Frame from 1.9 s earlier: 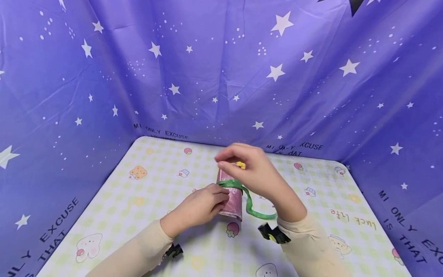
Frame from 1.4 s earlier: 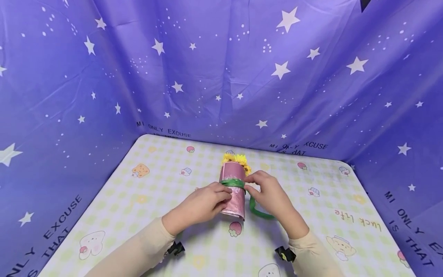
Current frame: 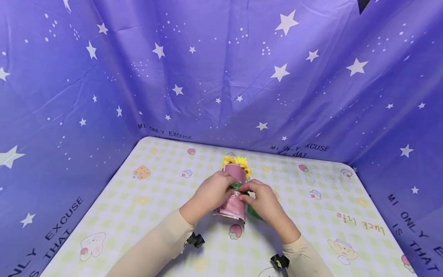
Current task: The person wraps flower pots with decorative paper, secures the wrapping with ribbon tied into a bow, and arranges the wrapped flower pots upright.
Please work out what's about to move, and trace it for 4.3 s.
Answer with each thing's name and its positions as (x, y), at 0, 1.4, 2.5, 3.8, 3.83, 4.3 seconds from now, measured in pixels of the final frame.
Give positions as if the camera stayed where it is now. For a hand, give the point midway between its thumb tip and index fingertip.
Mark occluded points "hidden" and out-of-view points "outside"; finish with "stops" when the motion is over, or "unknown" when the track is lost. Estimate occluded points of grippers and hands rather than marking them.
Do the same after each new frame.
right hand: (244, 195) (253, 191) (244, 181) (242, 189) stops

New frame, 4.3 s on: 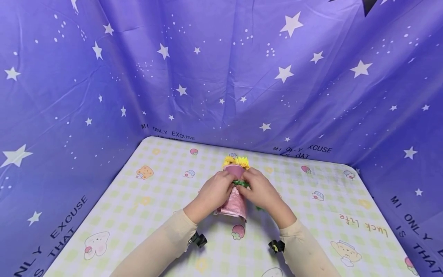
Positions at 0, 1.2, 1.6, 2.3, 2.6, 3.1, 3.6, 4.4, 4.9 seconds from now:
left hand: (239, 184) (231, 187) (229, 188) (226, 187) (226, 185) (223, 184) (222, 184) (219, 181) (220, 180)
right hand: (246, 187) (251, 181) (250, 180) (252, 182) (251, 184) (251, 187) (257, 190) (263, 188) (268, 190)

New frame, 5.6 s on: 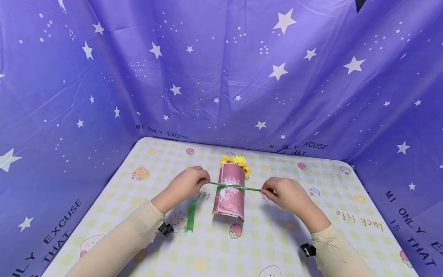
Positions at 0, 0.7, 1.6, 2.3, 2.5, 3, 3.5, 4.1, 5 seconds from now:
left hand: (214, 182) (212, 185) (223, 186) (223, 187) (226, 183) (230, 178) (234, 182) (233, 182) (229, 181)
right hand: (268, 193) (268, 196) (253, 199) (251, 203) (251, 203) (251, 203) (251, 202) (261, 203) (283, 207)

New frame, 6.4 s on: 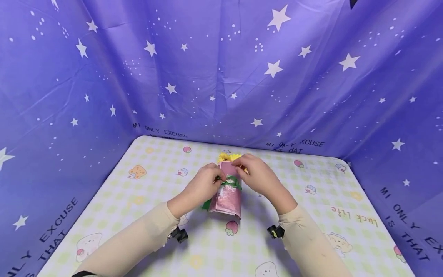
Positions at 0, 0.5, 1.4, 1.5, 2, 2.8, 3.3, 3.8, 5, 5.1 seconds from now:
green ribbon: (230, 183) (226, 182) (220, 180) (219, 180) (217, 182) (229, 184) stops
left hand: (229, 181) (230, 175) (214, 181) (214, 181) (212, 181) (254, 216) (251, 213) (234, 180) stops
right hand: (239, 167) (229, 178) (235, 177) (235, 176) (233, 178) (234, 171) (234, 174) (233, 174) (240, 176) (240, 176)

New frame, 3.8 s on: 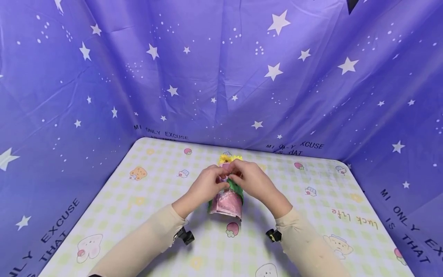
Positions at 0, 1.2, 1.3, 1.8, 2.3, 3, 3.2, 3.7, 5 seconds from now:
right hand: (234, 175) (240, 177) (240, 177) (239, 183) (238, 182) (238, 181) (238, 182) (239, 183) (242, 175)

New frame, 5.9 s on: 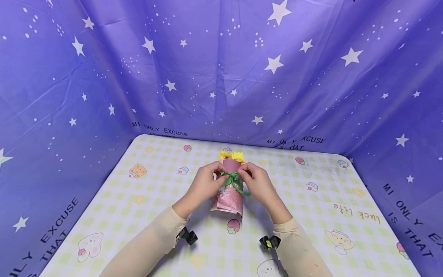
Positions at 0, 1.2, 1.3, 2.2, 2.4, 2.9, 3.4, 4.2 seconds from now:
left hand: (233, 176) (229, 172) (229, 172) (224, 174) (223, 174) (222, 176) stops
right hand: (244, 172) (245, 172) (246, 172) (249, 173) (249, 174) (250, 175) stops

